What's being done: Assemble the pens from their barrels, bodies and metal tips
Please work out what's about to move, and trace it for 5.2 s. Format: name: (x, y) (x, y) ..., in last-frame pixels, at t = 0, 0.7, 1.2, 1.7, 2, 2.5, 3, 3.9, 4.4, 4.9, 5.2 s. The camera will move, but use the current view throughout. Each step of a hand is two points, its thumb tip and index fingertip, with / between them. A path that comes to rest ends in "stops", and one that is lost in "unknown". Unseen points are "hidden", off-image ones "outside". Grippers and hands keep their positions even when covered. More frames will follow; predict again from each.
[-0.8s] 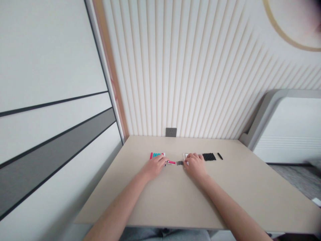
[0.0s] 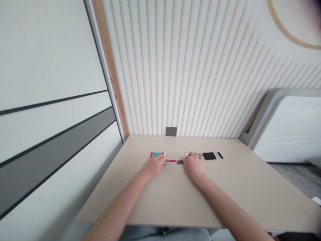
thin white pen refill: (183, 156) (183, 152) (185, 155) (184, 159) (180, 156) (180, 162) (177, 162) (178, 156) (179, 153) stops
left hand: (166, 163)/(169, 161) (167, 163)/(168, 162) (166, 163)/(168, 162) (166, 162)/(167, 161) (165, 159)/(167, 158) (166, 163)/(168, 162) (167, 164)/(168, 162) (166, 163)/(167, 162) (163, 157)/(163, 158) stops
right hand: (187, 158)/(188, 161) (186, 154)/(185, 157) (184, 156)/(185, 153) (180, 161)/(181, 162) (183, 158)/(180, 156) (181, 162)/(180, 165) (180, 162)/(180, 167) (180, 162)/(178, 164) (182, 161)/(181, 151) (178, 165)/(177, 161) (177, 165)/(177, 164)

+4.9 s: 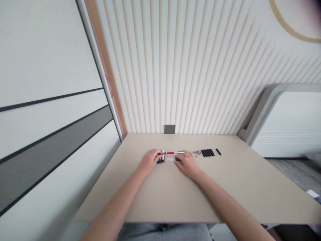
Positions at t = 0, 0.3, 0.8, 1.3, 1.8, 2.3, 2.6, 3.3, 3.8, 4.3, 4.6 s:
right hand: (176, 162)/(175, 159) (175, 162)/(175, 161) (187, 152)/(183, 150) (186, 152)/(183, 152) (186, 153)/(183, 153) (186, 153)/(183, 153) (185, 155)/(182, 154) (183, 158)/(180, 154) (194, 150)/(191, 148) (196, 153)/(197, 154) (196, 154)/(196, 155)

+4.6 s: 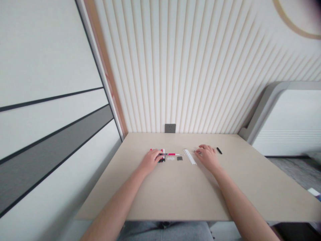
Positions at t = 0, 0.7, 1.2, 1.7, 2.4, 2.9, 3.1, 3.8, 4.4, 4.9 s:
black pen grip section: (203, 152) (203, 152) (204, 151) (203, 151) (192, 146) (190, 147) (189, 147) (187, 149) (181, 156) (180, 155)
right hand: (197, 153)/(196, 154) (208, 149)/(206, 150) (204, 152)/(205, 153) (203, 152)/(206, 154) (192, 146)/(190, 143) (190, 147)/(190, 148) (189, 148)/(188, 144) (188, 151)/(189, 149) (182, 159)/(183, 157) (184, 153)/(182, 161)

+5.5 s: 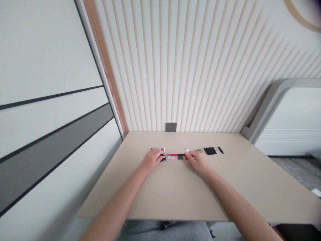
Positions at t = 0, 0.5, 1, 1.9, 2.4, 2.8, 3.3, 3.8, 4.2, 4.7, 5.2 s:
small metal pen tip: hidden hidden hidden hidden hidden hidden (197, 152) (189, 151) (187, 152) stops
right hand: (186, 153)/(185, 161) (185, 153)/(187, 163) (185, 155)/(185, 161) (185, 154)/(184, 160) (184, 155)/(184, 160) (195, 148)/(194, 151) (200, 153)/(198, 154) (189, 151)/(189, 152) (188, 152)/(187, 152) (187, 154)/(186, 153) (186, 155)/(185, 154)

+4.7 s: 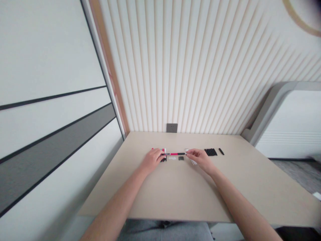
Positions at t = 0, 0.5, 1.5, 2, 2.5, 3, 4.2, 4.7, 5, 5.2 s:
left hand: (165, 156)/(165, 156) (165, 157)/(165, 156) (165, 157)/(165, 157) (165, 156)/(165, 157) (165, 157)/(165, 157) (165, 156)/(165, 157) (165, 156)/(165, 156) (165, 155)/(165, 154) (166, 152)/(165, 150) (168, 145)/(168, 145)
right hand: (187, 155)/(186, 154) (187, 155)/(186, 155) (186, 156)/(185, 158) (185, 158)/(184, 155) (187, 154)/(187, 163) (186, 156)/(185, 158) (186, 157)/(184, 156) (185, 158)/(184, 158) (183, 160)/(181, 160) (180, 162)/(179, 162)

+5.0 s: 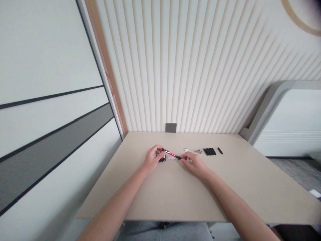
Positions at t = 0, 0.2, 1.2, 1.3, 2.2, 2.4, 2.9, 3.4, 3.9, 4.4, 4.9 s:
pink and black pen barrel: (170, 153) (170, 149) (171, 157) (172, 156) (172, 157) (172, 156) (170, 154) (170, 152) (166, 149) stops
black pen grip section: (178, 157) (176, 158) (171, 169) (172, 168) (171, 171) (172, 171) (171, 167) (173, 161) (172, 158) stops
left hand: (165, 152)/(164, 151) (167, 146)/(167, 145) (172, 158)/(171, 145) (174, 161)/(172, 145) (175, 165)/(173, 148) (175, 165)/(171, 145) (174, 162)/(168, 143) (171, 157)/(168, 144) (168, 153)/(166, 146) (170, 154)/(170, 153) (170, 154)/(169, 154)
right hand: (182, 160)/(181, 160) (179, 163)/(178, 162) (172, 170)/(174, 173) (172, 171)/(174, 174) (171, 173)/(172, 175) (171, 172)/(172, 174) (171, 170)/(173, 171) (174, 165)/(176, 168) (176, 163)/(176, 166) (176, 163)/(177, 165) (176, 164)/(176, 167)

